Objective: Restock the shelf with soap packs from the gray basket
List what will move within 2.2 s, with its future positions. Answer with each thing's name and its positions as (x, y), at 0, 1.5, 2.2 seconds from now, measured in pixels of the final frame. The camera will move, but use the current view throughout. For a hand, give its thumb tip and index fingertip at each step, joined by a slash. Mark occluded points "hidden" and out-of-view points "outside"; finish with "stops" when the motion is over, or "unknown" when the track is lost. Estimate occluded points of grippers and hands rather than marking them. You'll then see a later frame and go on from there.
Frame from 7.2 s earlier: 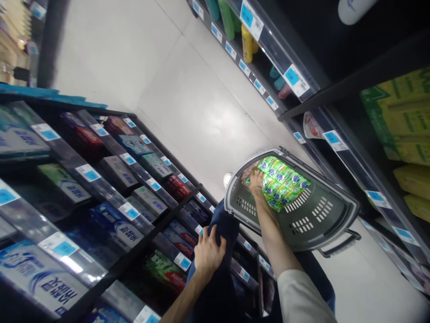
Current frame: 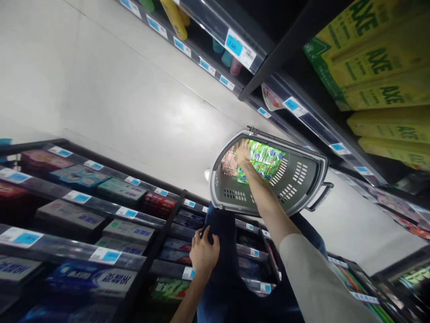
left hand: (211, 235)/(209, 227) (226, 238)/(222, 233) (249, 267)/(238, 244)

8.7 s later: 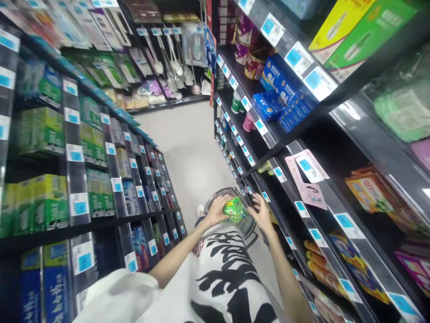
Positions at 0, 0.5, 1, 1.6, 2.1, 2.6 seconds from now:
green soap pack: (234, 210) (239, 233) (245, 238) (247, 242) (277, 247) (278, 252)
left hand: (229, 215)/(233, 199) (231, 238)/(225, 210) (232, 239)/(240, 231) (235, 249)/(241, 226) (295, 206)/(300, 188) (308, 208)/(317, 190)
right hand: (249, 207)/(254, 195) (239, 251)/(247, 226) (247, 255)/(260, 221) (252, 243)/(249, 237) (284, 252)/(280, 241) (284, 258)/(281, 249)

